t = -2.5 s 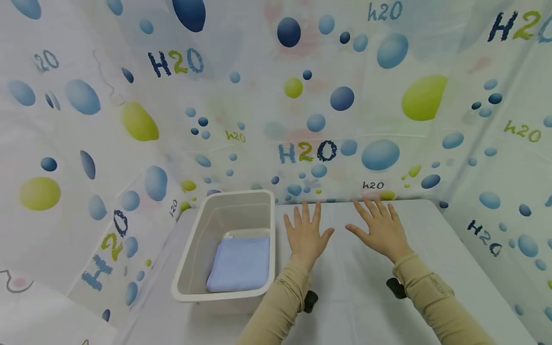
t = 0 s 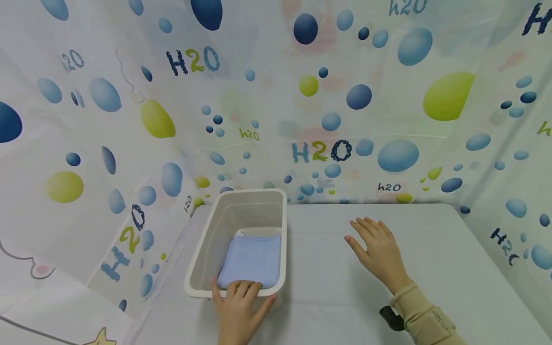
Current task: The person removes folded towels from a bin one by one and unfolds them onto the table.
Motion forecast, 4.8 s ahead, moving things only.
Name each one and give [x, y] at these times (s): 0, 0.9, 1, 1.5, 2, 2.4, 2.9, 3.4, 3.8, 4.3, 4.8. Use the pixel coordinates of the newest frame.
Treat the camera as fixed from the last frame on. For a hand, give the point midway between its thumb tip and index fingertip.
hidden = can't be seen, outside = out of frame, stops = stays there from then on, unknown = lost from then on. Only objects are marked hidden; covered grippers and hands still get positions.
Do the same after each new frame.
white plastic bin: [242, 244] [258, 250] [261, 250] [272, 253] [271, 253] [271, 253] [272, 253] [285, 254] stops
light blue towel: [252, 262] [265, 267] [267, 267] [277, 270] [277, 270] [277, 270] [277, 270] [288, 271] stops
left hand: [262, 292] [284, 301] [287, 303] [300, 305] [286, 302] [265, 303] [261, 307] [275, 305] stops
right hand: [343, 231] [340, 230] [339, 230] [336, 230] [335, 233] [334, 236] [334, 236] [327, 228] [305, 209] [274, 202] [263, 208]

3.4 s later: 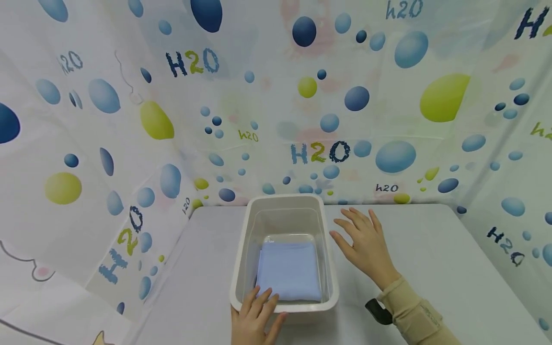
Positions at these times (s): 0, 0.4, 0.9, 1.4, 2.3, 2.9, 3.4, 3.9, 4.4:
right hand: [327, 228] [305, 209] [274, 202] [263, 209] [268, 224] [272, 236] [273, 243] [271, 251] [272, 253]

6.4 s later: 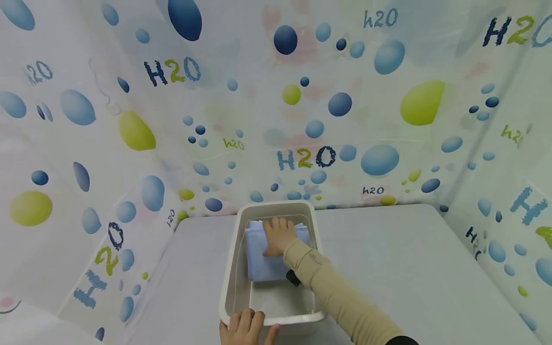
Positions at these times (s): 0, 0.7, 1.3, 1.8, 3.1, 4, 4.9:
light blue towel: [279, 252] [279, 232] [278, 229] [271, 230] [246, 239] [274, 239] [323, 242]
left hand: [263, 321] [264, 317] [259, 310] [276, 287] [258, 276] [259, 254] [300, 243]
right hand: [257, 238] [255, 214] [254, 210] [248, 205] [263, 203] [296, 205] [337, 218]

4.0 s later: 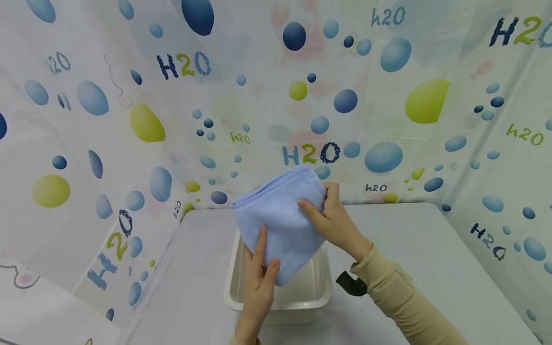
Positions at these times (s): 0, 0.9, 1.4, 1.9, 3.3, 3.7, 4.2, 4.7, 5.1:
light blue towel: [282, 222] [329, 230] [362, 237] [386, 242] [377, 256] stops
left hand: [265, 242] [304, 233] [338, 237] [363, 245] [355, 254] [355, 258] [360, 257] [391, 285] [393, 296]
right hand: [301, 197] [341, 211] [373, 219] [395, 225] [386, 247] [386, 248] [394, 247] stops

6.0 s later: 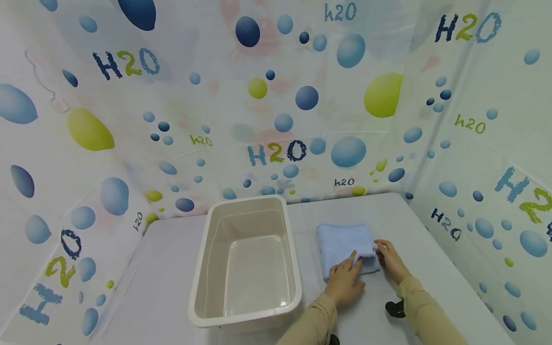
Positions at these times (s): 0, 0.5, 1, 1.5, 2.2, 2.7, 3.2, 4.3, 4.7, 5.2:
left hand: [356, 270] [344, 254] [322, 250] [315, 259] [311, 269] [315, 274] [316, 276] [326, 270] [329, 280] [334, 291]
right hand: [369, 241] [360, 253] [376, 250] [390, 250] [394, 251] [396, 252] [394, 254] [357, 256] [355, 254] [352, 253]

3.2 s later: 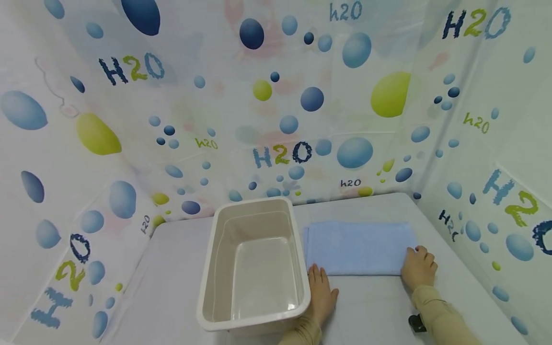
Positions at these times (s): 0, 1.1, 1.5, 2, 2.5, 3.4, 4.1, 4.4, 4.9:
light blue towel: [361, 248] [363, 249] [359, 249] [355, 249] [354, 250] [350, 252] stops
left hand: [323, 278] [333, 272] [336, 283] [342, 294] [325, 272] [330, 282] [334, 290] [327, 278] [324, 276]
right hand: [402, 256] [364, 257] [362, 255] [359, 254] [354, 260] [352, 260] [351, 260] [343, 261] [341, 261]

